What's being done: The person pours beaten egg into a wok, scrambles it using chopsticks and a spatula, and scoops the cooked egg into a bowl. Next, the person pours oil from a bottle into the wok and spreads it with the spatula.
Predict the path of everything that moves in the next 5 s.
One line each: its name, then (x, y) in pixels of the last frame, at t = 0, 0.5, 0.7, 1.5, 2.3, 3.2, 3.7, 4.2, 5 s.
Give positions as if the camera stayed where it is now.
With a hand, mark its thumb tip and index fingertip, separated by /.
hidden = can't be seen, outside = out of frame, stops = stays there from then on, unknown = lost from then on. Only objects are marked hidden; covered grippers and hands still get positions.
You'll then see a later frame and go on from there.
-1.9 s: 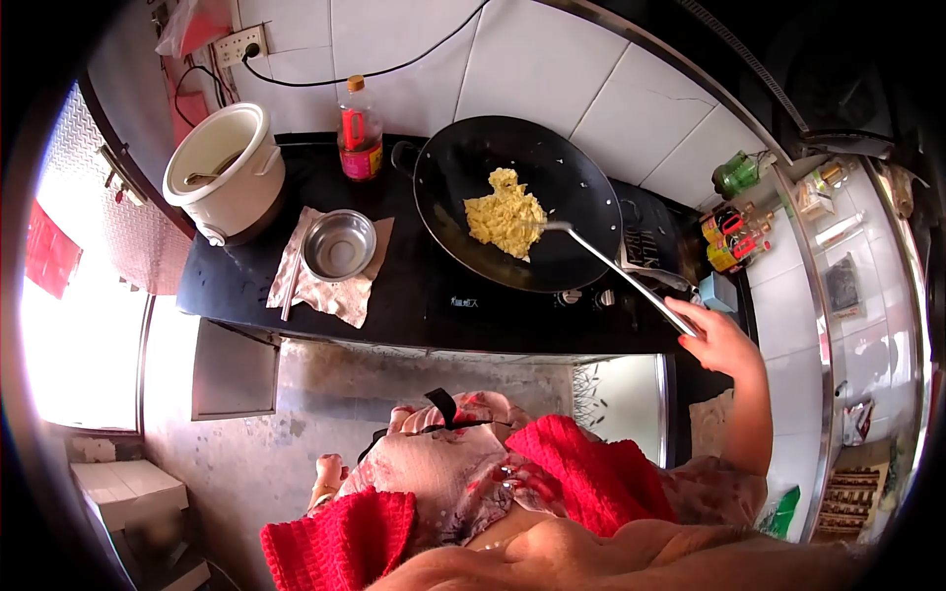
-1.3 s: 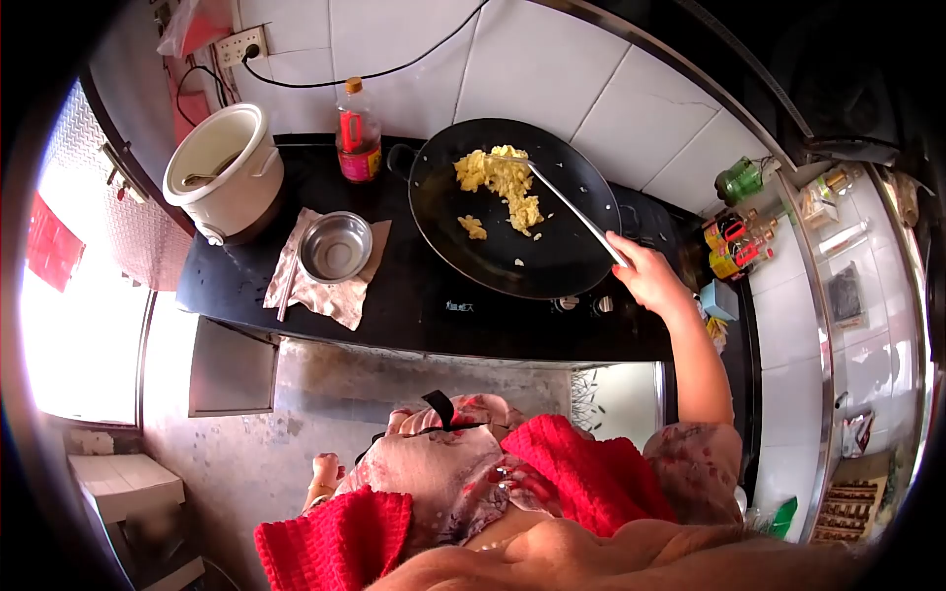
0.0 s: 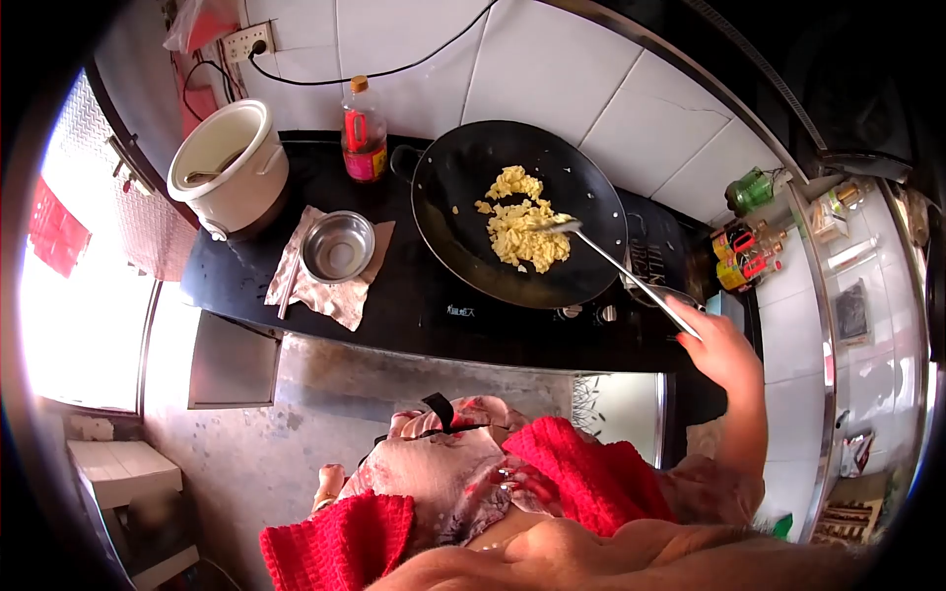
long metal spatula: (612, 263) (577, 205) (566, 227) (567, 215) (563, 287) (563, 287) (563, 287) (576, 281) (552, 204)
scrambled egg: (523, 226) (506, 192) (503, 200) (510, 197) (508, 205) (508, 205) (508, 205) (508, 205) (507, 194)
left hand: (344, 471)/(343, 472) (347, 466)/(345, 468) (346, 469)/(345, 470) (344, 458)/(347, 460) (344, 452)/(344, 455) (346, 467)/(347, 470) (333, 440)/(338, 438) (310, 298)/(314, 292) (312, 273)/(314, 273)
right hand: (680, 336)/(669, 298) (630, 276)/(627, 241) (614, 291)/(609, 256) (613, 281)/(607, 246) (620, 335)/(608, 316) (573, 323)/(569, 303) (622, 335)/(605, 320) (639, 370)/(636, 326) (598, 274)/(594, 239)

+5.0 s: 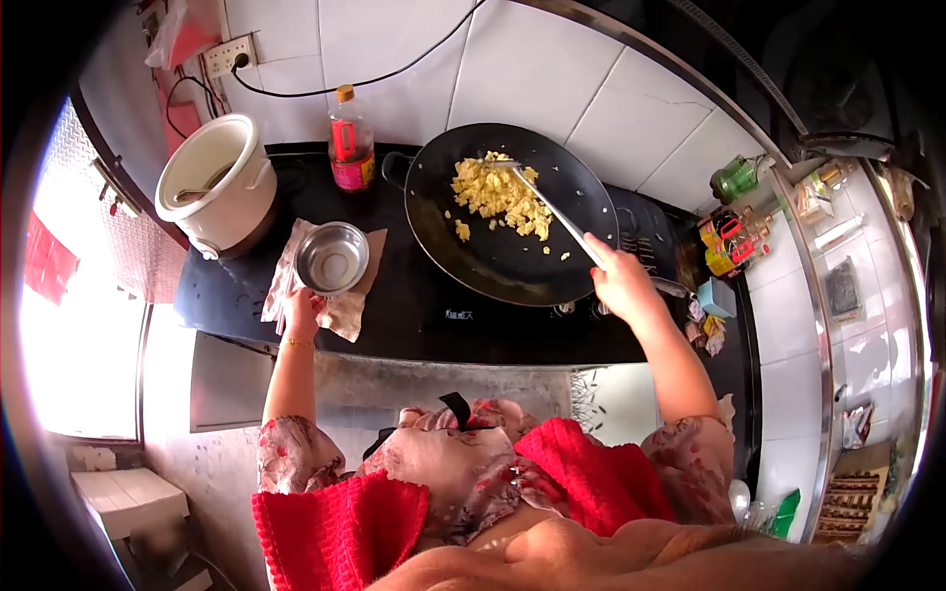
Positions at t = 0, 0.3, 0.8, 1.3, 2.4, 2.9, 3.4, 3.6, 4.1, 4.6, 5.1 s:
long metal spatula: (547, 204) (603, 254) (609, 230) (601, 198) (585, 210) (568, 238) (577, 274) (595, 274) (617, 264) (623, 246) (605, 258)
small steel bowl: (331, 259) (334, 256) (326, 264) (318, 302) (337, 305) (392, 248) (469, 213) (466, 204) (454, 198) (466, 196) (473, 197)
scrambled egg: (500, 197) (513, 222) (525, 209) (569, 254) stops
left hand: (308, 287)/(311, 287) (311, 282)/(311, 282) (303, 299)/(301, 299) (295, 345)/(294, 345) (305, 346)/(301, 348) (345, 285)/(345, 280) (427, 228)/(420, 224) (423, 220)/(416, 216) (407, 212)/(400, 209) (415, 218)/(412, 220) (426, 213)/(424, 215)
right hand: (596, 270)/(590, 236) (681, 322)/(667, 283) (687, 292)/(670, 265) (687, 248)/(664, 223) (654, 301)/(646, 282) (648, 331)/(634, 314) (675, 354)/(673, 321) (691, 355)/(690, 323) (707, 353)/(707, 320) (694, 348)/(679, 334) (689, 350)/(674, 334)

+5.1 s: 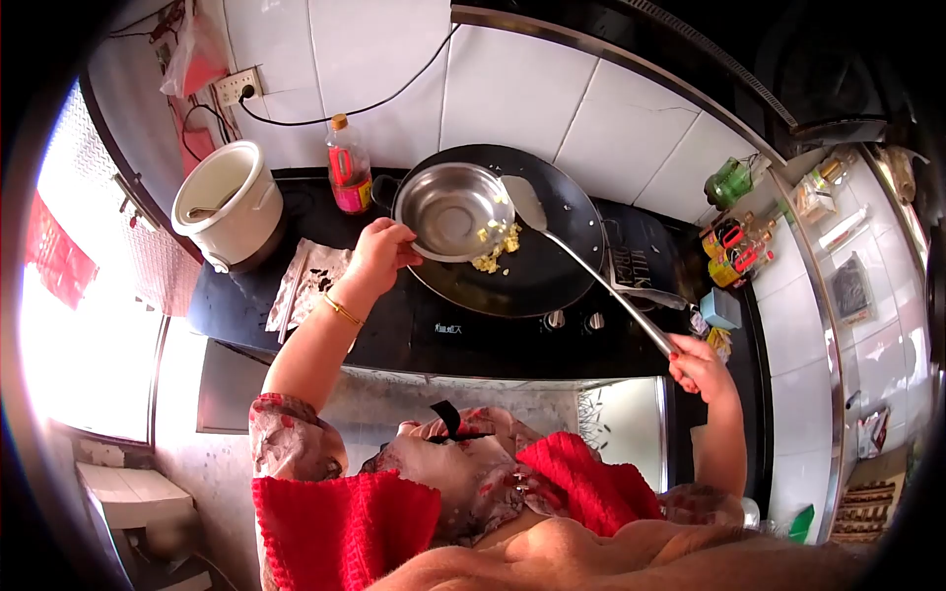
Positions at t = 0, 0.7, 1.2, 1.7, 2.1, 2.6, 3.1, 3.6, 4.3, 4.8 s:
long metal spatula: (585, 266) (532, 239) (550, 217) (560, 209) (578, 197) (570, 267) (559, 216) (572, 197) (513, 224) (551, 205)
small steel bowl: (454, 213) (400, 215) (417, 219) (466, 207) (460, 208) (482, 237) (475, 245) (469, 224) (392, 236) (419, 219)
scrambled egg: (497, 248) (481, 203) (487, 170) (473, 200) (458, 213) (482, 241) (474, 250) (471, 228) (393, 241) (421, 225)
left hand: (409, 228)/(408, 230) (358, 239)/(355, 239) (382, 230)/(376, 231) (433, 216)/(433, 217) (429, 221)/(421, 220) (438, 228)/(433, 229) (430, 235)/(425, 235) (427, 225)/(424, 226) (346, 245)/(343, 245) (377, 223)/(375, 226)
right hand: (674, 354)/(659, 339) (588, 279)/(583, 272) (618, 274)/(615, 254) (660, 295)/(650, 258) (671, 285)/(669, 250) (628, 307)/(618, 288) (643, 288)/(634, 266) (665, 291)/(665, 258) (573, 267)/(566, 249) (636, 269)/(632, 241)

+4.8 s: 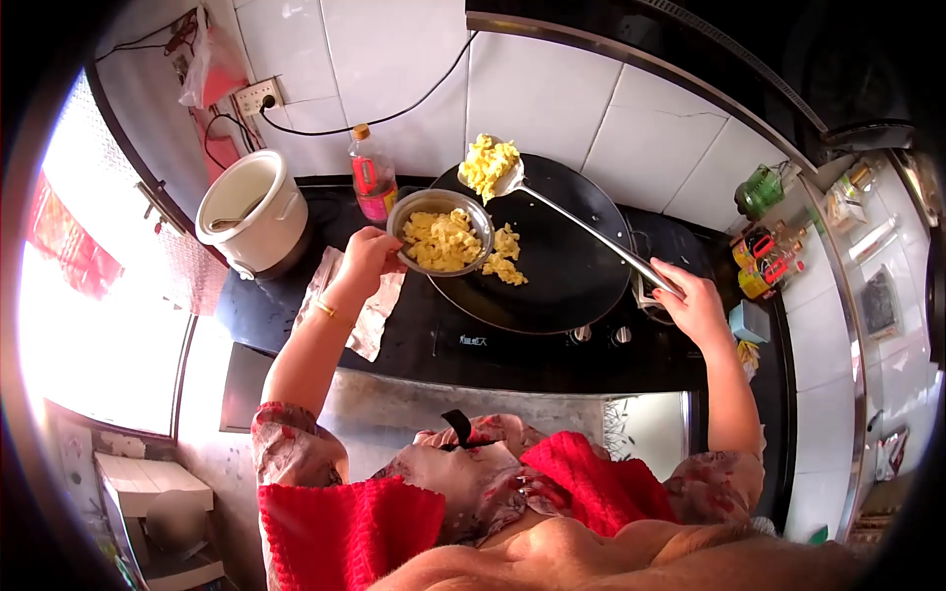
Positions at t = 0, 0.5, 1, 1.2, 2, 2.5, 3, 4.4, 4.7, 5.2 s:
long metal spatula: (573, 220) (614, 229) (555, 255) (544, 242) (577, 232) (628, 216) (544, 186) (469, 199) (525, 180) (470, 212)
small steel bowl: (440, 233) (464, 228) (413, 226) (410, 231) (485, 227) (464, 237) (387, 297) (413, 302) (420, 314) (426, 315)
scrambled egg: (442, 239) (465, 236) (416, 232) (411, 238) (487, 229) (466, 241) (390, 301) (413, 302) (420, 317) (427, 318)
left hand: (398, 238)/(396, 240) (422, 234)/(421, 235) (366, 240)/(366, 240) (363, 246)/(362, 245) (447, 230)/(448, 233) (421, 245)/(420, 246) (340, 315)/(338, 317) (378, 309)/(376, 310) (389, 322)/(388, 322) (399, 324)/(394, 321)
right hand: (660, 288)/(657, 259) (703, 305)/(701, 271) (619, 295)/(611, 282) (600, 289)/(598, 272) (688, 316)/(673, 283) (703, 264)/(699, 240) (635, 179)/(620, 169) (596, 123)/(568, 111) (595, 122)/(589, 123) (532, 133)/(524, 139)

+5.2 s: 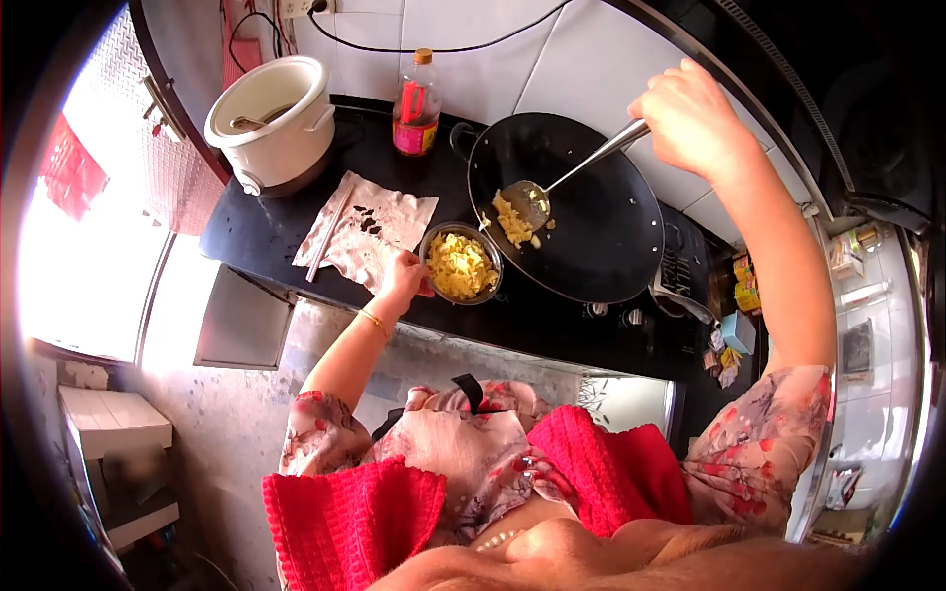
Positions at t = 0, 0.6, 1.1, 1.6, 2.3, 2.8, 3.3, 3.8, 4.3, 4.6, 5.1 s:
long metal spatula: (576, 170) (589, 163) (588, 163) (610, 158) (581, 178) (586, 166) (609, 177) (599, 197) (596, 170) (652, 200) (633, 279)
small steel bowl: (460, 263) (460, 259) (460, 257) (460, 259) (461, 262) (461, 262) (462, 264) (462, 263) (446, 261) (396, 244) (378, 213)
scrambled egg: (460, 266) (460, 259) (460, 259) (460, 261) (461, 263) (461, 264) (462, 265) (462, 265) (446, 263) (396, 246) (378, 214)
left hand: (428, 268)/(423, 264) (430, 259)/(423, 255) (428, 258)/(422, 254) (428, 264)/(423, 259) (432, 265)/(426, 259) (434, 263)/(427, 258) (431, 266)/(426, 261) (431, 265)/(427, 261) (414, 265)/(411, 261) (364, 255)/(363, 253) (350, 233)/(349, 230)
right hand: (666, 118)/(652, 120) (727, 118)/(701, 104) (740, 117)/(709, 95) (715, 121)/(697, 113) (682, 107)/(654, 105) (738, 114)/(709, 101) (720, 125)/(698, 121) (736, 146)/(722, 133) (766, 160)/(743, 138) (783, 225)/(771, 201) (743, 290)/(731, 285)

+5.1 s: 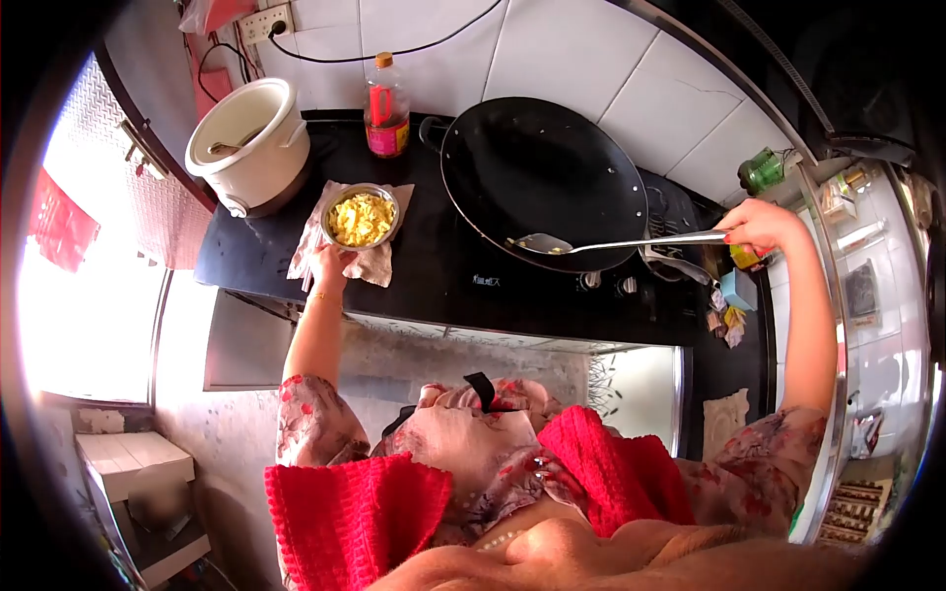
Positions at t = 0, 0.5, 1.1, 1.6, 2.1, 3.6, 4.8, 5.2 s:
long metal spatula: (618, 245) (566, 204) (571, 220) (552, 172) (549, 162) (385, 264) (373, 235) (380, 240)
small steel bowl: (361, 217) (361, 219) (361, 219) (361, 219) (361, 219) (357, 217) (342, 187) (342, 187)
scrambled egg: (361, 219) (362, 221) (362, 221) (362, 221) (362, 221) (359, 227) (341, 197) (341, 197)
left hand: (337, 241)/(336, 238) (397, 299)/(394, 282) (395, 314)/(390, 296) (332, 354)/(329, 340) (311, 370)/(308, 358) (352, 252)/(359, 248) (380, 272)/(380, 261) (376, 255)/(376, 245)
right hand: (732, 241)/(719, 238) (656, 235)/(647, 222) (659, 253)/(649, 242) (627, 226)/(626, 208) (624, 224)/(625, 205) (446, 330)/(433, 332) (425, 313)/(425, 281) (469, 341)/(462, 317)

